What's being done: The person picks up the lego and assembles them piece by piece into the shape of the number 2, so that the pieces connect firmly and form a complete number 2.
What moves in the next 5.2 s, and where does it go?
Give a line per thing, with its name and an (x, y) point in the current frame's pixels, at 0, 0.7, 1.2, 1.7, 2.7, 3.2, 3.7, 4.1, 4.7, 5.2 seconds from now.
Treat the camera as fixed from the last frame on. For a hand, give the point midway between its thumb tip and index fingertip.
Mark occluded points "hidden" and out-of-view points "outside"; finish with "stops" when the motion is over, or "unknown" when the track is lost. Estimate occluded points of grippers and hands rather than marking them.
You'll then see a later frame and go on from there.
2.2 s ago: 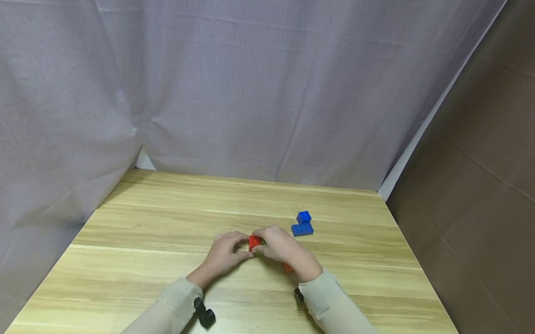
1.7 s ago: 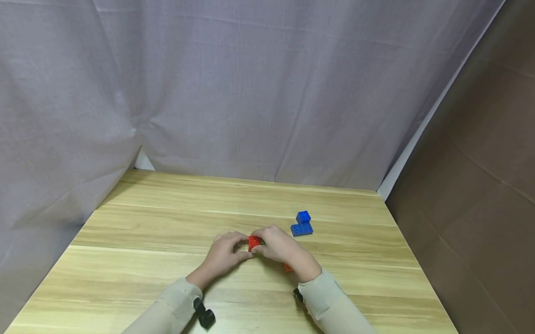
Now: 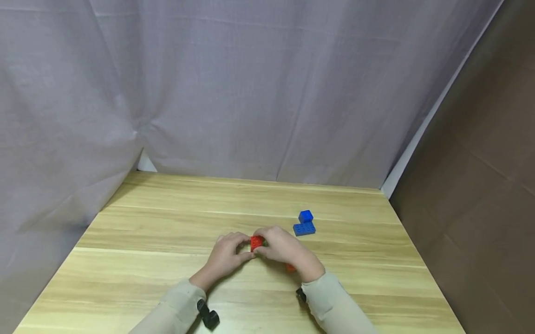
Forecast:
right hand: (262, 245) (261, 245) (264, 240) (272, 235) (299, 227) (305, 227) (305, 230) stops

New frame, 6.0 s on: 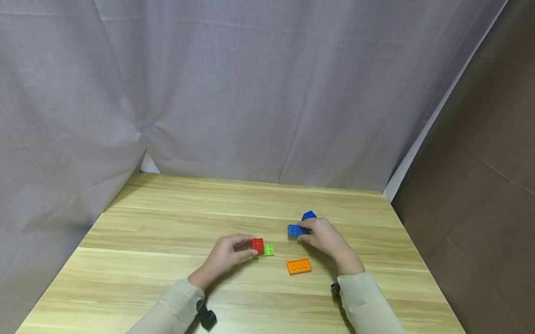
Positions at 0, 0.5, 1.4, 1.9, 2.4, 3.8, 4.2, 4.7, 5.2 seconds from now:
blue flat rectangular lego plate: (298, 231) (292, 229) (278, 230) (275, 233) (272, 235) (265, 241) stops
right hand: (306, 230) (300, 229) (286, 230) (282, 232) (280, 234) (273, 242) stops

